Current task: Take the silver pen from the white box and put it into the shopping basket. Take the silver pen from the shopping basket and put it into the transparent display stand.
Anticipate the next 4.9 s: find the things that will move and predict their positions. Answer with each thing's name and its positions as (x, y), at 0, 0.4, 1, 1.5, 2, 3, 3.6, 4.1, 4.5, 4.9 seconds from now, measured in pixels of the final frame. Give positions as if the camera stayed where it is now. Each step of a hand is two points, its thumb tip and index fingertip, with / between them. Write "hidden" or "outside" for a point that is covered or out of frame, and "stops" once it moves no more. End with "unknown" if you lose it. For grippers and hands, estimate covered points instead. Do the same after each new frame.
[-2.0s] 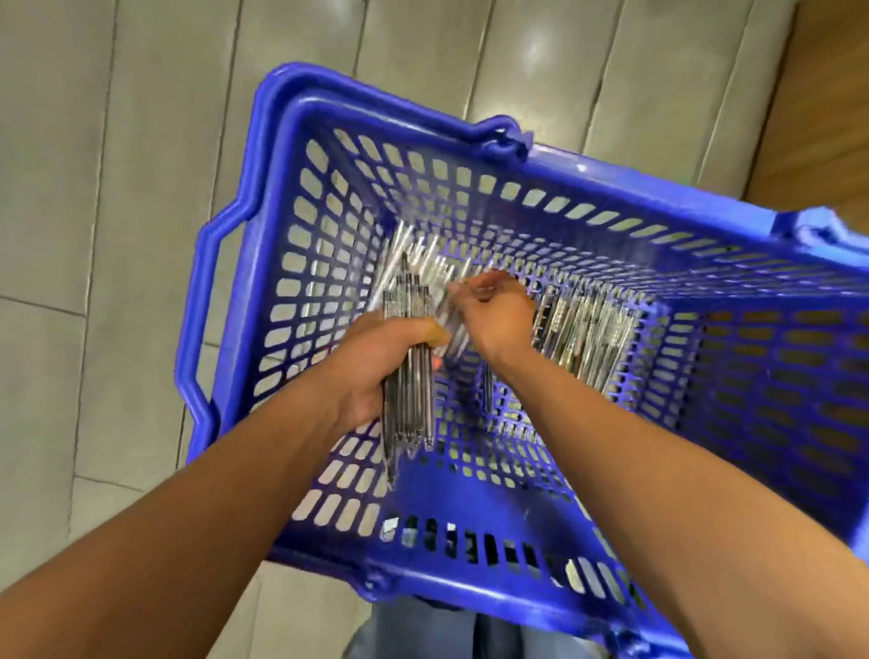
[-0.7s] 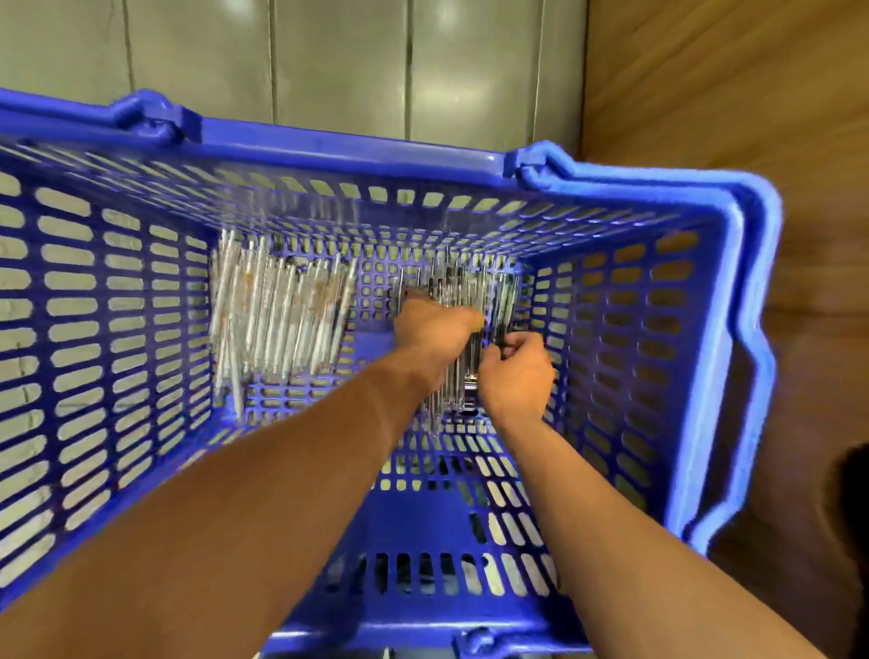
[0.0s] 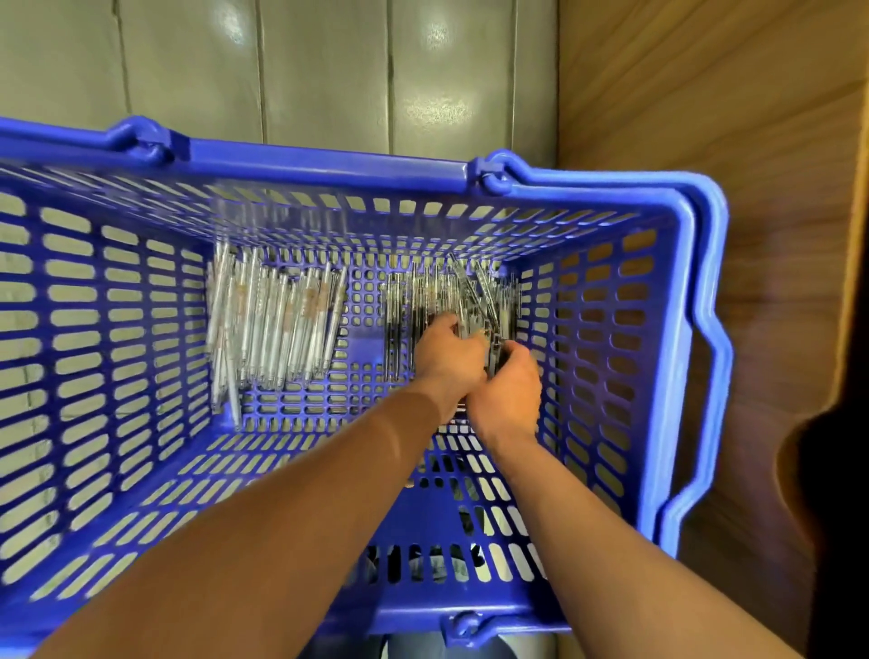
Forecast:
blue plastic shopping basket: (360, 374) (360, 374) (300, 459) (304, 420) (286, 406) hidden hidden hidden hidden hidden
left hand: (475, 333)/(451, 308) (410, 365)/(426, 350) (167, 414)/(186, 391) outside outside unknown
right hand: (479, 367)/(510, 338) (493, 385)/(508, 361) (659, 455)/(715, 430) (624, 441)/(691, 437) (655, 330)/(638, 369) unknown

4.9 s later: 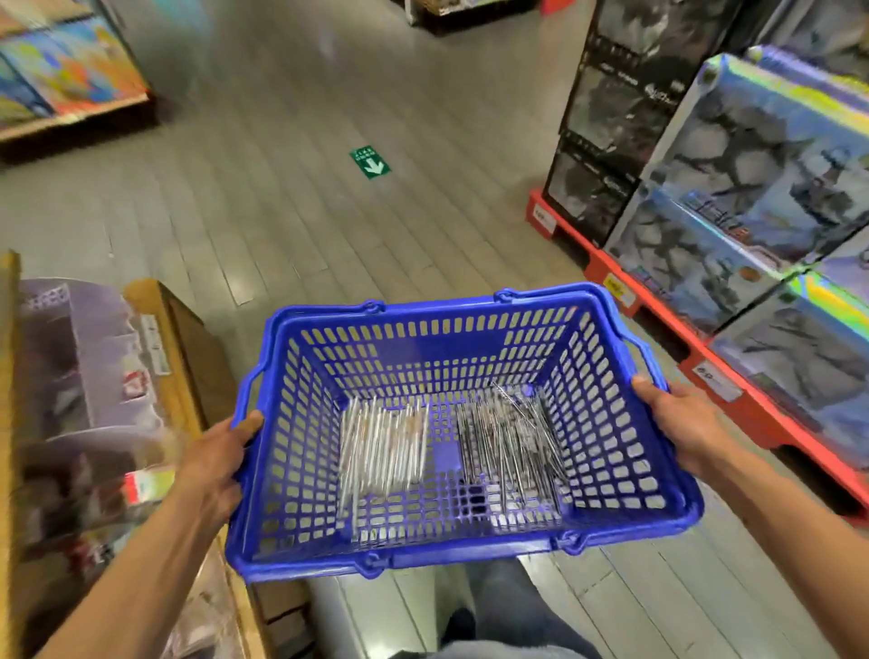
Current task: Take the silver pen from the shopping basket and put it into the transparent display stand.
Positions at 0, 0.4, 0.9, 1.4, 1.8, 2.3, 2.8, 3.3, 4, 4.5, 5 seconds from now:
blue plastic shopping basket: (451, 439) (416, 323) (362, 229) (309, 146) (283, 104) (223, 71) (126, 61) (34, 69) outside outside outside
left hand: (264, 414)/(274, 415) (255, 328)/(261, 334) (220, 235)/(227, 250) (183, 140)/(187, 152) (174, 100)/(181, 114) (123, 82)/(129, 96) (31, 81)/(38, 85) outside outside outside outside
right hand: (629, 381)/(618, 402) (538, 238)/(540, 260) (454, 142)/(456, 159) (387, 74)/(389, 90) (344, 36)/(349, 52) outside/(271, 11) outside outside/(43, 7) outside outside outside

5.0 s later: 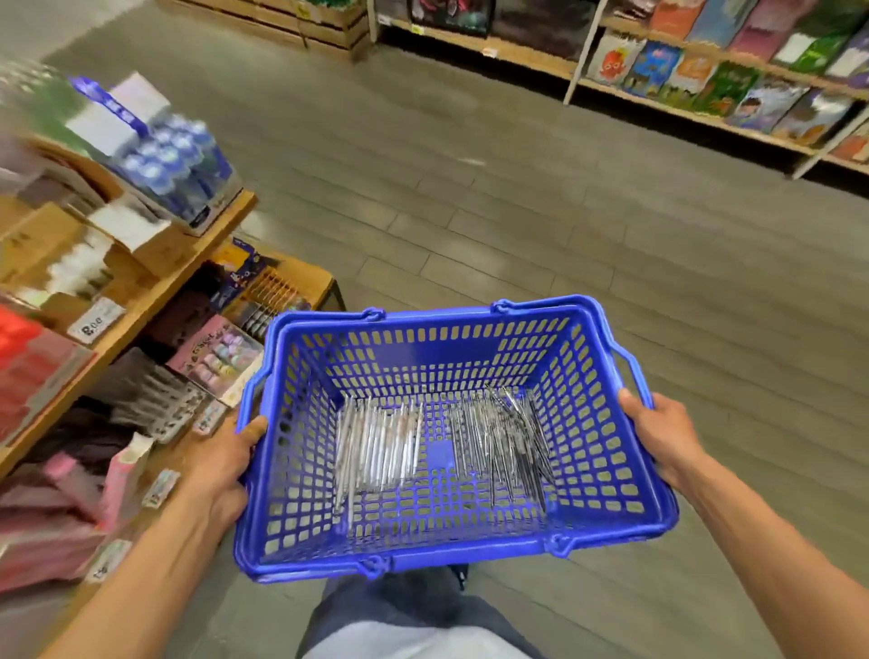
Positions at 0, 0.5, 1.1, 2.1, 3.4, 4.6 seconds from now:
blue plastic shopping basket: (445, 442) (399, 354) (369, 351) (355, 392) (362, 397) (362, 397)
left hand: (267, 419)/(273, 422) (262, 413)/(272, 414) (292, 427)/(299, 429) (308, 459)/(313, 460) (338, 408)/(338, 402) (331, 416)/(333, 410)
right hand: (616, 390)/(615, 407) (485, 253)/(494, 267) (405, 257)/(411, 263) (378, 322)/(383, 324) (366, 396)/(371, 395) (366, 388)/(366, 388)

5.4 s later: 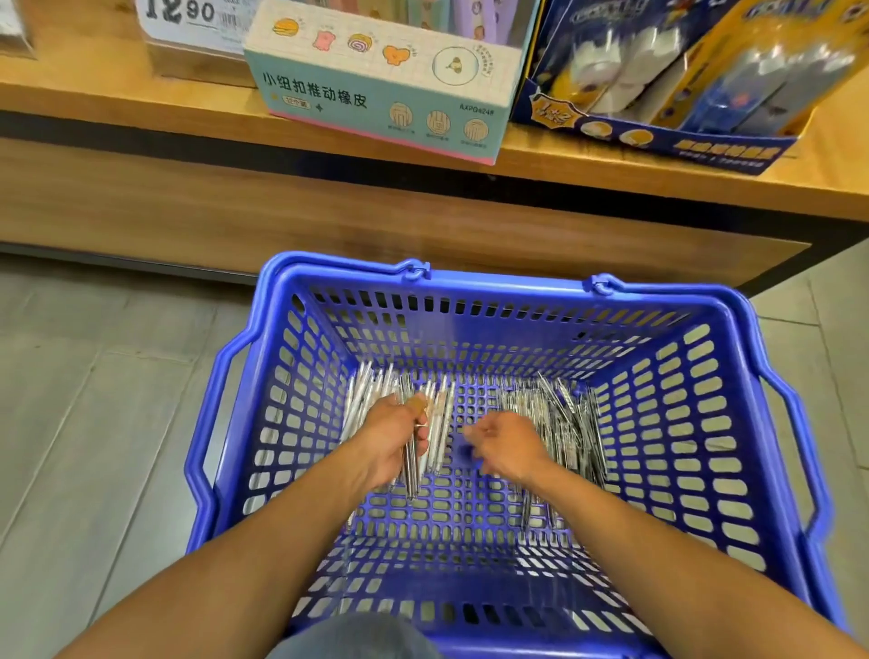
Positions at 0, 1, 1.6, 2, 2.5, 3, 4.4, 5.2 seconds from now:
silver pen: hidden hidden (505, 431) (468, 431) hidden hidden hidden hidden
left hand: (422, 405)/(419, 402) (440, 401)/(415, 400) (434, 403)/(425, 410) (443, 403)/(403, 393) (432, 401)/(424, 400) (438, 397)/(412, 395) (448, 385)/(417, 386) (439, 407)/(434, 407)
right hand: (466, 428)/(470, 447) (478, 439)/(491, 454) (506, 432)/(513, 418) (463, 438)/(474, 450) (505, 435)/(514, 443) (522, 445)/(535, 415) (432, 423)/(442, 424) (513, 429)/(520, 415)

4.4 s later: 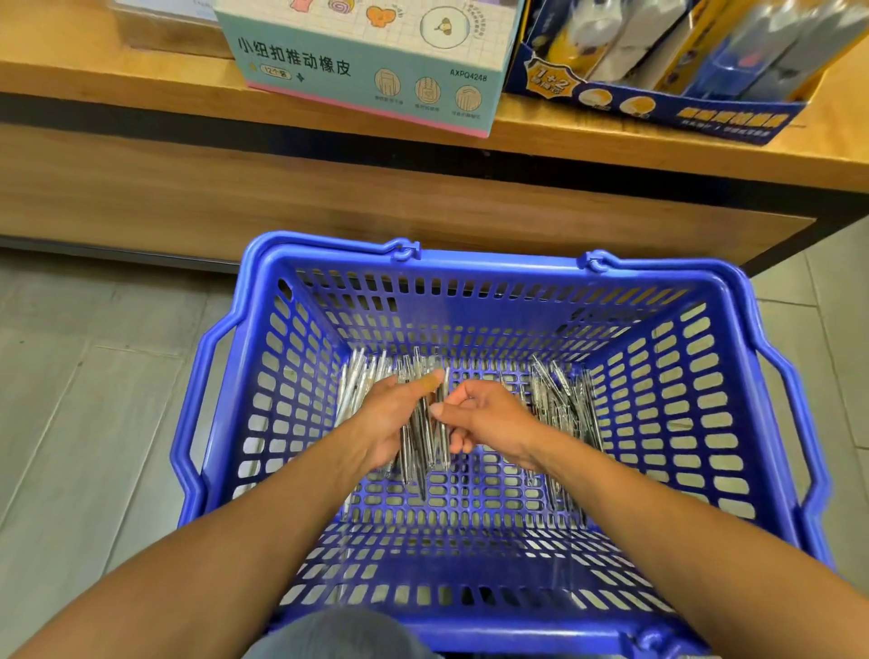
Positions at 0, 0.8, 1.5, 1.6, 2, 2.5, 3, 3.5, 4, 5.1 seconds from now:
silver pen: hidden hidden hidden hidden (410, 523) (399, 522) (463, 417) (424, 428) hidden hidden
left hand: (445, 372)/(414, 375) (436, 395)/(432, 396) (454, 392)/(432, 397) (447, 395)/(442, 404) (443, 395)/(441, 403) (433, 384)/(426, 388) (432, 380)/(429, 385) (439, 394)/(413, 386) (435, 398)/(434, 402) (439, 395)/(412, 390)
right hand: (429, 412)/(440, 413) (512, 416)/(519, 402) (431, 416)/(432, 413) (436, 413)/(434, 413) (413, 527)/(405, 518) (402, 527)/(387, 519) (459, 429)/(468, 434) (413, 436)/(433, 438) (530, 442)/(529, 430) (538, 414)/(537, 396)

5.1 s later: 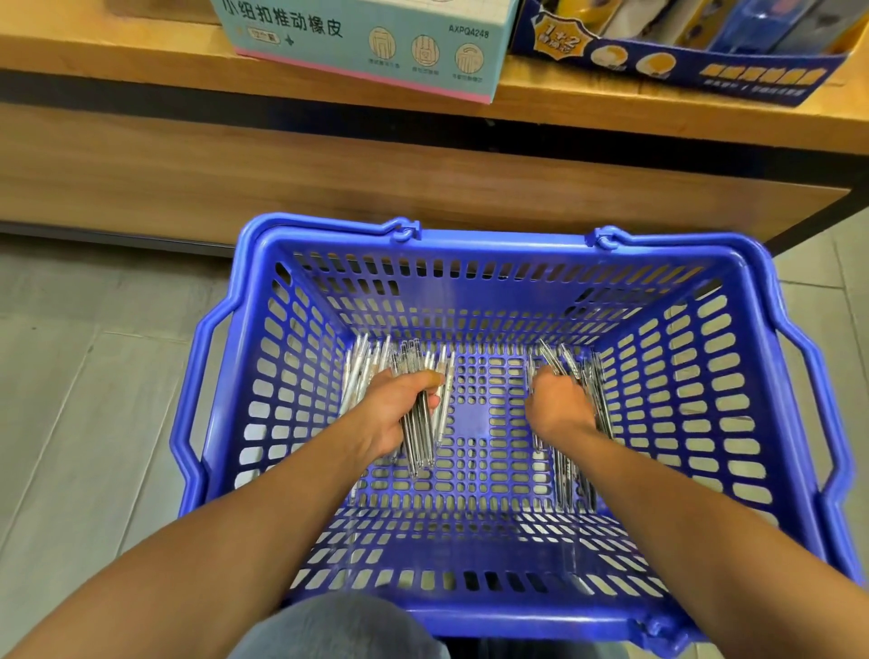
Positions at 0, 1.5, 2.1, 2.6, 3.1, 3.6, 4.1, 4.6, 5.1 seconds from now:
bunch of silver pens: (415, 408) (421, 407) (423, 407) (426, 408) (427, 405) (421, 401) (423, 404) (405, 412) (159, 356)
silver pen: hidden (532, 389) (442, 407) hidden hidden hidden hidden hidden hidden
silver pen: hidden hidden hidden (517, 403) (455, 394) hidden hidden hidden hidden
silver pen: hidden hidden hidden hidden hidden hidden hidden (556, 385) (795, 367)
left hand: (444, 381)/(417, 375) (444, 379)/(432, 381) (458, 374)/(430, 379) (448, 387)/(448, 388) (446, 369)/(451, 379) (443, 375)/(447, 378) (444, 380)/(446, 381) (432, 383)/(413, 376) (268, 271)/(288, 263)
right hand: (546, 400)/(545, 382) (536, 363)/(542, 353) (433, 394)/(441, 390) (517, 390)/(524, 363) (448, 385)/(451, 370) (505, 368)/(507, 370) (544, 390)/(561, 373) (552, 352)/(548, 368) (764, 277)/(750, 246)

